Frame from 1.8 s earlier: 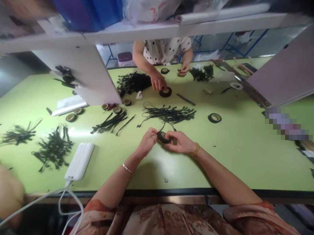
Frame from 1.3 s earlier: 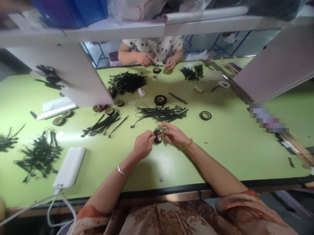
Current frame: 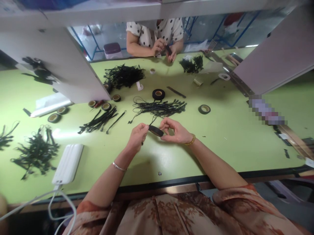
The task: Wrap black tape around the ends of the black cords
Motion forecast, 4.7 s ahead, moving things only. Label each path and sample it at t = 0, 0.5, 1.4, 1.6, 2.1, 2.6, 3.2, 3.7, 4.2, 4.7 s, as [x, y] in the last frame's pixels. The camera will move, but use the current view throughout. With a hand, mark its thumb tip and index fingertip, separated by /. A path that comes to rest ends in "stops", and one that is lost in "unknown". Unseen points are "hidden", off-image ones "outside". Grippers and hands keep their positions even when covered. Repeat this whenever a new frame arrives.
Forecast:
black cord: [148, 128] [154, 134] [151, 131] [149, 128] [148, 129] [159, 136] [149, 129] [150, 129] [159, 135] [155, 134]
left hand: [149, 126]/[146, 131] [154, 133]/[154, 137] [152, 129]/[152, 136] [150, 125]/[147, 130] [151, 129]/[150, 133] [159, 138]/[158, 139] [151, 126]/[146, 133] [151, 129]/[152, 131] [157, 137]/[156, 138] [155, 133]/[154, 139]
right hand: [160, 139]/[161, 130] [162, 118]/[153, 128] [162, 136]/[161, 126] [159, 139]/[159, 130] [162, 120]/[154, 124] [156, 128]/[160, 123] [159, 133]/[162, 123] [156, 133]/[156, 121] [157, 128]/[160, 123] [165, 124]/[169, 122]

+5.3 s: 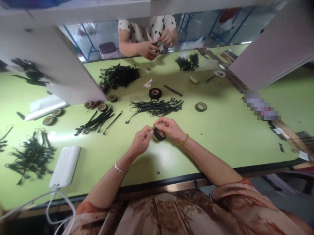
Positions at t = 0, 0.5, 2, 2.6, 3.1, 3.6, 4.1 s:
black tape roll: [159, 134] [156, 131] [150, 128] [154, 131] [157, 125] [154, 133] [155, 134]
right hand: [154, 125]/[154, 125] [152, 127]/[157, 131] [153, 133]/[156, 126] [156, 120]/[152, 123] [159, 125]/[163, 120] [150, 133]/[149, 126] [151, 133]/[148, 130]

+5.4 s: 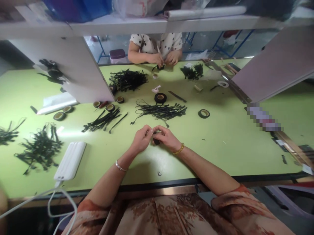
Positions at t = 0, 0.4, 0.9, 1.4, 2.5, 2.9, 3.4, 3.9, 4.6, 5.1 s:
black tape roll: [156, 138] [156, 138] [156, 138] [155, 135] [154, 132] [153, 132] [154, 134] [156, 134] [152, 134] [152, 134]
black cord: [152, 131] [152, 132] [152, 131] [151, 132] [147, 125] [150, 128] [153, 129] [154, 129] [141, 121] hidden
left hand: [153, 131]/[151, 135] [153, 131]/[150, 135] [152, 131]/[150, 135] [151, 131]/[149, 135] [146, 122]/[145, 132] [151, 127]/[147, 135] [155, 132]/[151, 138] [155, 132]/[156, 140] [138, 125]/[140, 123] [128, 123]/[127, 121]
right hand: [152, 136]/[152, 133] [151, 135]/[151, 133] [151, 134]/[153, 133] [151, 134]/[151, 134] [151, 133]/[150, 127] [149, 131]/[150, 128] [157, 123]/[155, 128] [155, 126]/[158, 130] [160, 122]/[159, 121] [155, 130]/[154, 129]

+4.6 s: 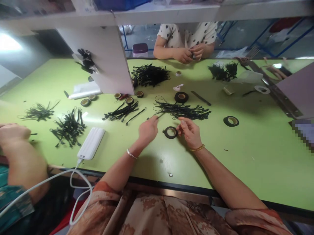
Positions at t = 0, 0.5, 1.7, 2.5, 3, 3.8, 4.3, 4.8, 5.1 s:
black cord: hidden hidden [197, 112] [206, 111] [209, 112] [208, 108] [179, 117] [170, 114] [162, 112]
left hand: [155, 121]/[157, 119] [145, 118]/[144, 115] [162, 125]/[163, 123] [165, 126]/[166, 125] [166, 128]/[167, 125] [166, 126]/[168, 122] [167, 126]/[168, 128] [164, 122]/[167, 120] [164, 123]/[163, 121]
right hand: [180, 122]/[177, 120] [173, 128]/[171, 128] [208, 113]/[206, 111] [229, 107]/[229, 109] [231, 105]/[231, 109] [230, 106]/[229, 110] [197, 116]/[196, 119] [183, 126]/[177, 124] [182, 125]/[178, 123]

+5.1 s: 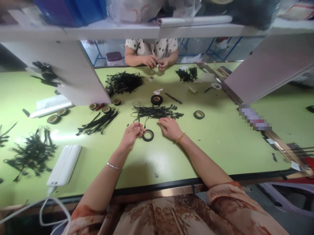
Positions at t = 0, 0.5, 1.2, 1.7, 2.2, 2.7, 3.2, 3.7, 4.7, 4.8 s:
black tape roll: [148, 135] [146, 134] [148, 131] [148, 131] [148, 133] [148, 132] [149, 129] [151, 131] [155, 132] [155, 129]
black cord: [139, 118] [139, 121] [145, 126] [145, 127] [146, 128] [148, 128] [150, 126] [153, 127] [159, 132] [161, 131]
left hand: [143, 127]/[142, 126] [141, 128]/[141, 126] [143, 131]/[145, 126] [146, 129]/[143, 130] [147, 131]/[143, 132] [148, 132]/[145, 133] [149, 132]/[145, 131] [148, 132]/[149, 132] [153, 138]/[154, 141] [154, 138]/[152, 138]
right hand: [160, 126]/[157, 125] [147, 142]/[150, 139] [151, 136]/[152, 136] [151, 136]/[153, 136] [151, 137]/[153, 137] [149, 135]/[150, 131] [148, 133]/[150, 129] [149, 133]/[150, 128] [153, 129]/[155, 127] [156, 127]/[156, 124]

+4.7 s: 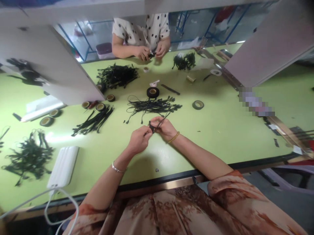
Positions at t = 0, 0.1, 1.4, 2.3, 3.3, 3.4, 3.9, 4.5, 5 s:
black cord: [156, 127] [158, 125] [145, 126] hidden [153, 132] [152, 131] [149, 129] [145, 127] [145, 125]
left hand: [151, 134]/[151, 136] [151, 133]/[150, 133] [146, 126]/[143, 131] unknown
right hand: [150, 124]/[152, 121] [152, 122]/[153, 118] [154, 136]/[153, 129] [148, 129]/[151, 127] [150, 125]/[153, 120] [150, 124]/[155, 118] [152, 128]/[159, 118] [152, 138]/[152, 131] [151, 137]/[154, 135]

